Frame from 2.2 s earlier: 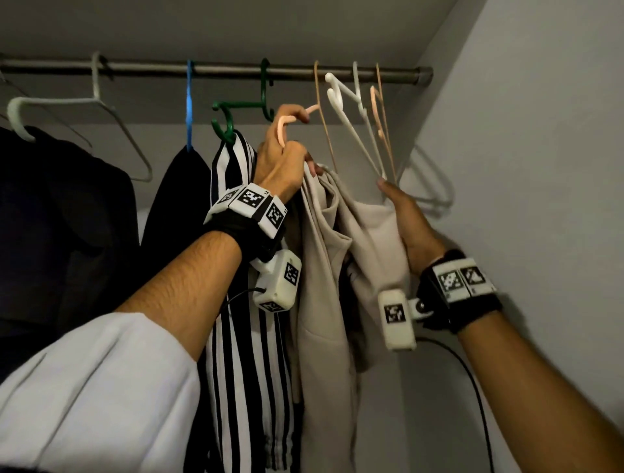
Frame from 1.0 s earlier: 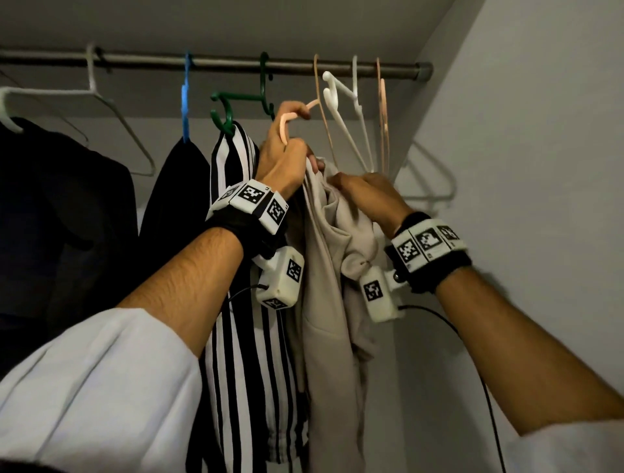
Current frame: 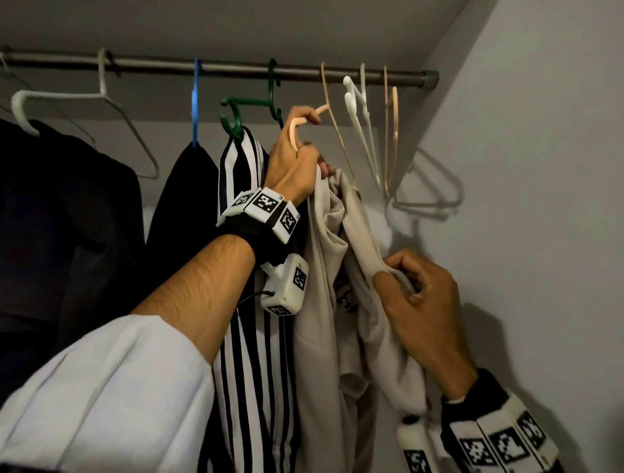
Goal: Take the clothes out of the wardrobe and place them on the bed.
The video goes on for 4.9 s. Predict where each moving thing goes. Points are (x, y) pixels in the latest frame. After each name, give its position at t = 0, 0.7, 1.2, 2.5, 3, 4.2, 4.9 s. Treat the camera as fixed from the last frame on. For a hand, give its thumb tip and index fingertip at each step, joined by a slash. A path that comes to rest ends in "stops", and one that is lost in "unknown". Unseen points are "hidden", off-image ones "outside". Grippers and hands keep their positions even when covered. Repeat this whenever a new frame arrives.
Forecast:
beige trousers: (346, 302) (328, 297) (348, 302) (335, 306) (354, 323) (357, 326) (352, 325)
right hand: (379, 272)/(384, 288) (337, 187)/(350, 210) (370, 237)/(365, 242) (325, 183)/(332, 194) (345, 233)/(359, 248) (343, 295)/(367, 318) (343, 207)/(343, 225)

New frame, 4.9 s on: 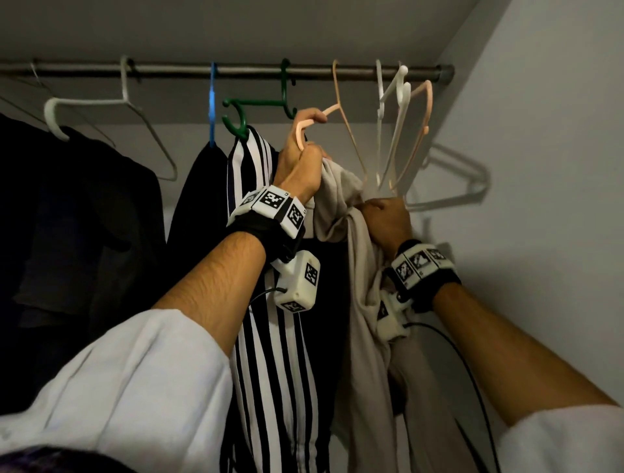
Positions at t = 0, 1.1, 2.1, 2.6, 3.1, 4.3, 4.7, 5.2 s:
beige trousers: (369, 322) (379, 330) (372, 326) (383, 352) (401, 395) (340, 348) (322, 350) (318, 365)
navy track pants with white stripes: (278, 332) (278, 332) (278, 332) (278, 332) (278, 332) (273, 360) (268, 323) (268, 327)
peach plastic hanger: (333, 123) (334, 124) (335, 122) (331, 129) (336, 139) (336, 125) stops
green plastic hanger: (259, 103) (259, 103) (259, 103) (259, 103) (259, 103) (277, 104) (284, 114) (285, 120)
left hand: (315, 162)/(327, 124) (323, 165)/(333, 132) (320, 152)/(332, 129) (314, 145)/(331, 124) (335, 168)/(321, 155) (292, 124)/(265, 93) (274, 129)/(292, 113) (281, 123)/(290, 117)
right hand: (357, 204)/(358, 223) (372, 262)/(384, 259) (356, 235)/(364, 259) (375, 282)/(384, 309) (392, 296)/(389, 314) (291, 196)/(307, 202) (293, 238)/(309, 254) (297, 258)/(313, 277)

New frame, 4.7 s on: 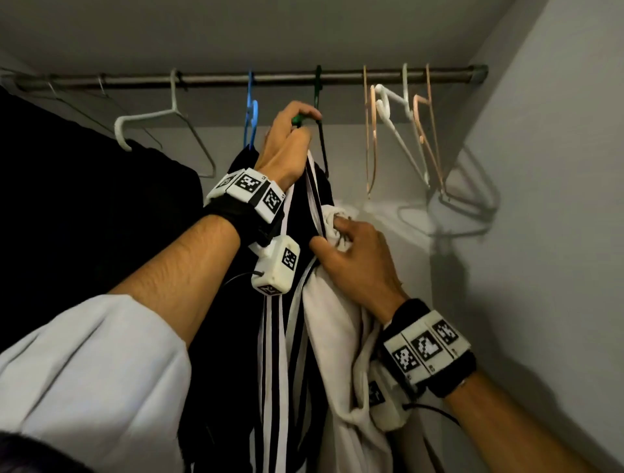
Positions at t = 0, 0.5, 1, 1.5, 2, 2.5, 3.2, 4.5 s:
beige trousers: (341, 341) (336, 354) (334, 423) (362, 425) (356, 353) (332, 382) (359, 388) (333, 381)
navy track pants with white stripes: (293, 312) (294, 316) (293, 302) (299, 305) (289, 298) (301, 294) stops
left hand: (305, 135)/(321, 120) (311, 129)/(319, 123) (291, 123)/(307, 121) (288, 122)/(301, 118) (289, 127)/(303, 118) (284, 132)/(300, 124) stops
right hand: (318, 236)/(332, 252) (321, 255)/(335, 274) (317, 324)/(340, 350) (331, 328)/(351, 344) (303, 191)/(319, 191) (318, 289)/(322, 295) (317, 298)/(357, 313) (302, 286)/(311, 292)

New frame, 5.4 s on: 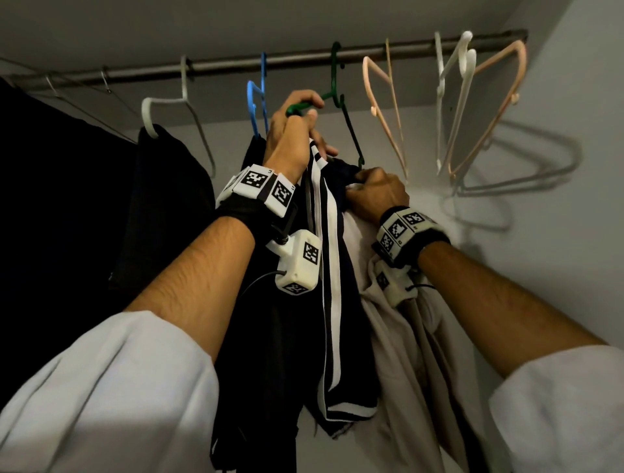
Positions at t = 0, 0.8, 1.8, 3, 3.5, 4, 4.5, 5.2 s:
beige trousers: (405, 341) (407, 346) (388, 381) (395, 388) (400, 364) (404, 414) (398, 369) (407, 382)
navy track pants with white stripes: (339, 288) (343, 303) (337, 304) (335, 312) (334, 317) (340, 312) (338, 322) (345, 318)
green plastic hanger: (330, 104) (329, 104) (335, 112) (333, 115) (334, 113) (332, 114) (336, 115) (339, 113)
left hand: (308, 117)/(323, 108) (307, 118)/(322, 108) (315, 124)/(331, 113) (317, 133)/(337, 117) (320, 134)/(339, 119) (313, 131)/(334, 117) (320, 130)/(336, 116) (322, 130)/(339, 117)
right hand: (348, 184)/(357, 177) (350, 188)/(355, 200) (335, 275)/(366, 295) (328, 276)/(371, 299) (335, 186)/(359, 199) (345, 302)/(382, 319) (313, 186)/(356, 207) (324, 218)/(363, 243)

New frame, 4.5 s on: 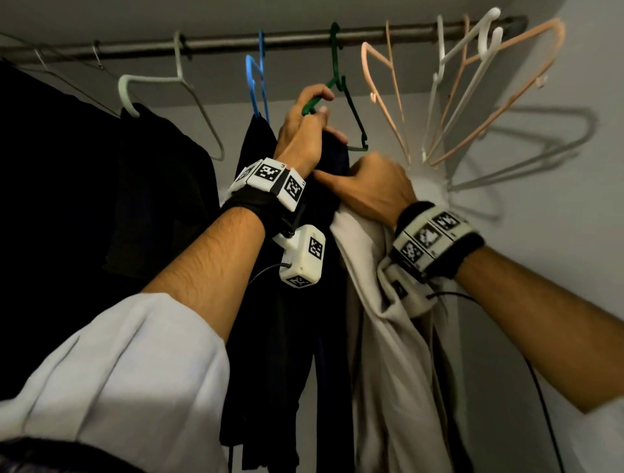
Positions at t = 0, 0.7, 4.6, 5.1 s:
beige trousers: (390, 346) (397, 358) hidden hidden
right hand: (312, 169)/(354, 191) (323, 201)/(360, 226) unknown

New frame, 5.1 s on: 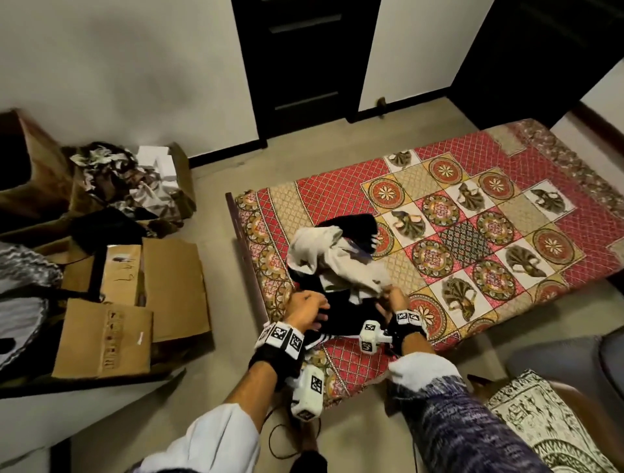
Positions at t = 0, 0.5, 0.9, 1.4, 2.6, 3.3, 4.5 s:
left hand: (323, 299)/(327, 301) (253, 378)/(257, 377) outside unknown
right hand: (377, 286)/(376, 287) (281, 380)/(279, 384) (76, 462)/(67, 471) unknown

